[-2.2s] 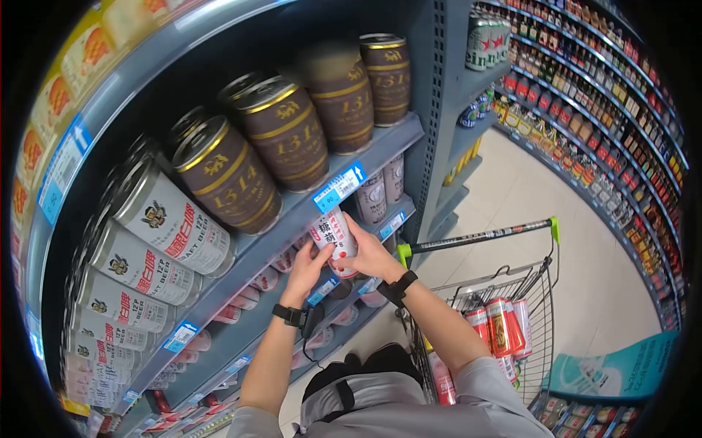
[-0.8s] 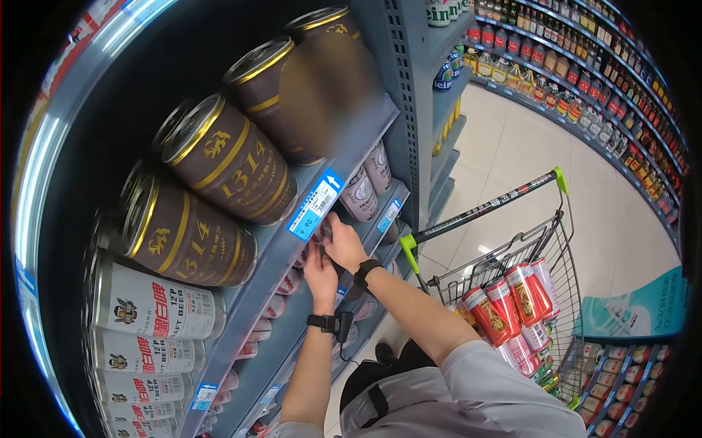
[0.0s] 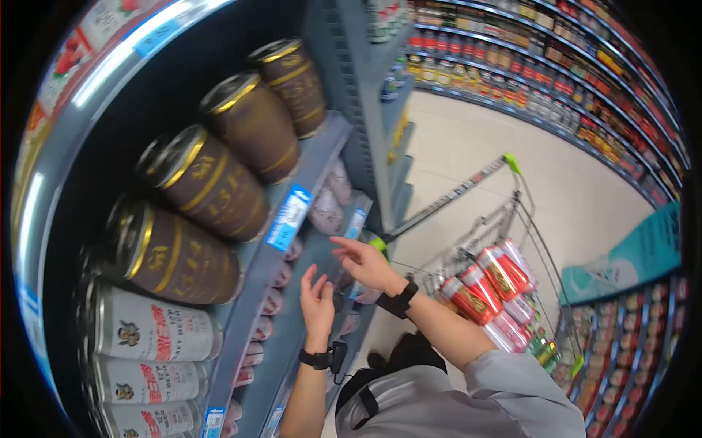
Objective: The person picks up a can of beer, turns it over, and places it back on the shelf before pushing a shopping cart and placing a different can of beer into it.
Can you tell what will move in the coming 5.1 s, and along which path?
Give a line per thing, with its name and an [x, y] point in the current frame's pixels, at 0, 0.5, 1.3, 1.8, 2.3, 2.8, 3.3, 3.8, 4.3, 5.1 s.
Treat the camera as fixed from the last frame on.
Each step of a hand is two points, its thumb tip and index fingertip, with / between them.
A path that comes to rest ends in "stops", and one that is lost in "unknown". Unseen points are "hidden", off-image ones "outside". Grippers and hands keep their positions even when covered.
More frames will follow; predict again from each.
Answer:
wire shopping cart with green corners: [499, 279] [499, 279] [499, 279] [499, 279] [499, 279] [499, 279] [499, 279] [499, 279] [499, 279] [550, 305]
left hand: [330, 285]/[316, 266] [432, 311]/[433, 294] [490, 344]/[492, 332] [483, 359]/[484, 350] [481, 358]/[481, 349] [484, 358]/[484, 351] [469, 364]/[473, 349] [441, 399]/[438, 383] [448, 389]/[436, 374] [461, 352]/[441, 340]
right hand: [345, 260]/[334, 239] [463, 315]/[468, 297] [501, 355]/[517, 340] [495, 356]/[512, 335] [492, 357]/[510, 335] [493, 359]/[509, 337] [490, 359]/[508, 334] [488, 361]/[507, 335] [492, 360]/[511, 338] [496, 389]/[504, 370]

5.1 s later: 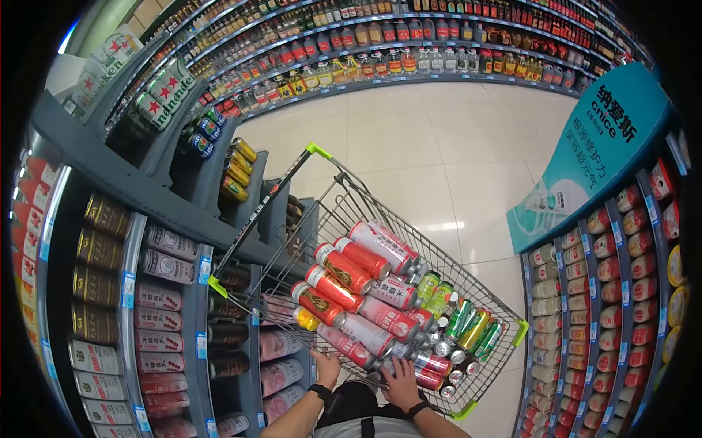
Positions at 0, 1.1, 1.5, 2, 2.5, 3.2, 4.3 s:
wire shopping cart with green corners: [378, 296] [396, 212] [389, 177] [394, 147] [394, 124] [417, 150] [395, 165]
left hand: [335, 354]/[314, 346] [344, 244]/[329, 243] [357, 199]/[340, 206] [372, 150]/[356, 149] [380, 120]/[364, 119] [375, 143]/[364, 142] [370, 178]/[357, 177]
right hand: [383, 388]/[383, 369] [387, 280]/[393, 267] [399, 233]/[402, 223] [409, 174]/[414, 170] [414, 140]/[418, 137] [407, 164]/[414, 165] [402, 197]/[411, 195]

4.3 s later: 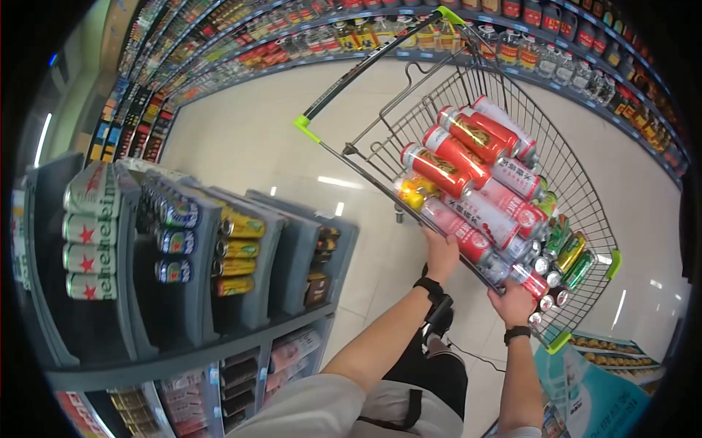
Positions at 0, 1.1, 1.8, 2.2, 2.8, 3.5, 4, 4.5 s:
wire shopping cart with green corners: [483, 186] [497, 251] [437, 294] [413, 347] [389, 408] [387, 416] outside outside
left hand: [448, 238]/[425, 224] [449, 296]/[429, 284] [418, 342]/[393, 331] [396, 391]/[376, 380] outside/[368, 433] outside outside outside
right hand: [490, 292]/[503, 289] [489, 341]/[501, 337] [466, 375]/[482, 371] [433, 428]/[457, 415] outside outside outside outside

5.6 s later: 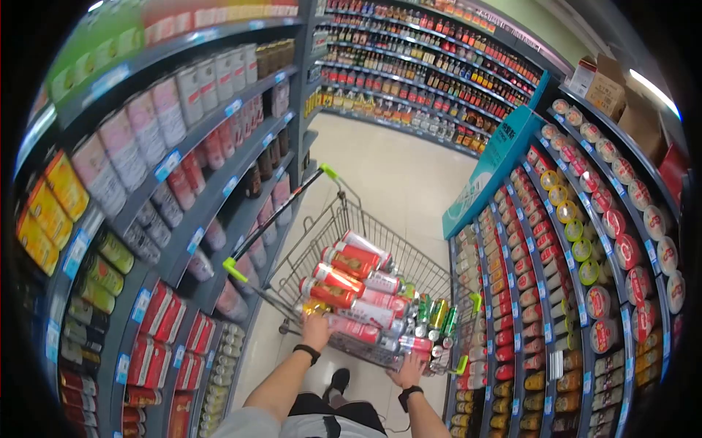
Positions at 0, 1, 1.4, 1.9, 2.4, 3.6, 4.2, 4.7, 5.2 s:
wire shopping cart with green corners: [362, 290] [345, 401] [339, 422] stops
red and gold Budweiser can: [328, 293] [328, 293] [328, 293] [316, 429] [315, 435] outside outside outside outside
left hand: [336, 330]/[326, 322] outside outside outside outside outside outside unknown
right hand: [386, 372]/[408, 351] outside outside outside outside outside outside outside unknown

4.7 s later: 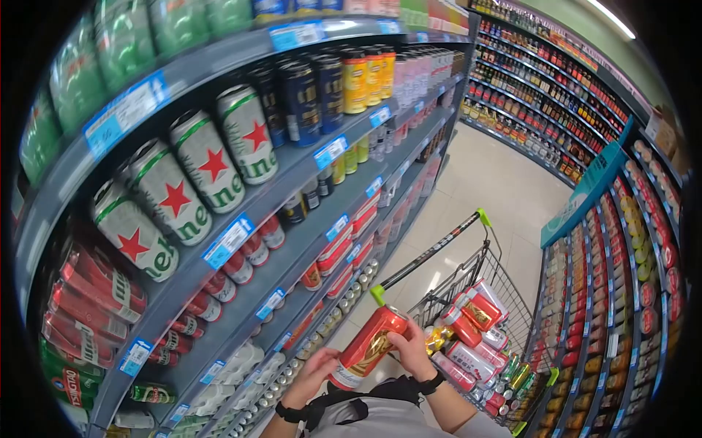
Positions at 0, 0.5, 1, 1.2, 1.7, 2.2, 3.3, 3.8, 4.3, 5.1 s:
red and gold Budweiser can: [367, 347] [312, 366] [327, 359] [330, 359] [353, 350] [381, 335] [389, 341] [353, 340] [317, 351] [323, 339]
left hand: [334, 362]/[339, 350] [307, 372]/[315, 356] [337, 380]/[324, 352] [331, 369]/[326, 350] [339, 373]/[332, 355] [344, 364]/[345, 355] [315, 355]/[320, 355] [346, 363]/[332, 339] [309, 352]/[320, 341] [337, 354]/[320, 330]
right hand: [388, 333]/[391, 313] [326, 363]/[325, 341] [344, 375]/[342, 351] [357, 372]/[349, 354] [354, 367]/[346, 342] [393, 331]/[365, 332] [409, 335]/[362, 333] [356, 350]/[351, 329] [352, 363]/[341, 347] [346, 368]/[341, 336]

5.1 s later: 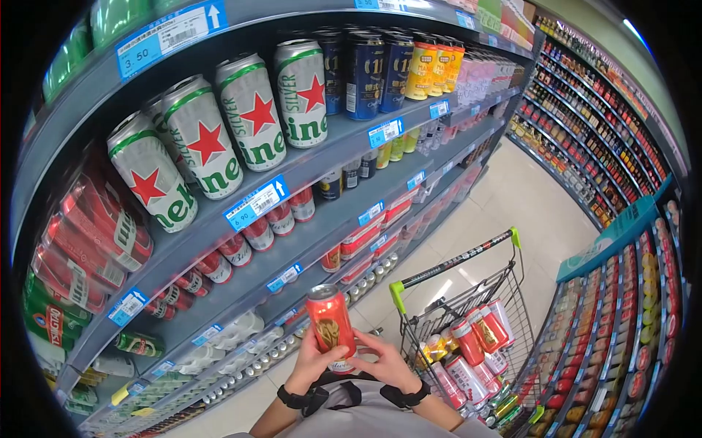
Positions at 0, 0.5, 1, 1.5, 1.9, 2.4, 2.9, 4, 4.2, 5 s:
red and gold Budweiser can: [332, 327] [359, 349] [354, 346] [317, 305] [309, 283] [314, 285] hidden [342, 257] stops
left hand: [345, 346]/[332, 318] [376, 366]/[353, 331] [371, 360]/[348, 338] [331, 309]/[310, 301] [316, 282]/[302, 279] [317, 285]/[318, 278] [323, 273]/[315, 269] [434, 342]/[434, 329] [464, 346]/[466, 331] [469, 358]/[474, 340]
right hand: [351, 363]/[353, 328] [368, 371]/[368, 340] [366, 364]/[357, 344] [325, 319]/[328, 300] [313, 295]/[313, 278] [308, 289]/[311, 265] [330, 295]/[337, 272] [491, 335]/[493, 330] [507, 345]/[508, 342] [491, 350]/[510, 338]

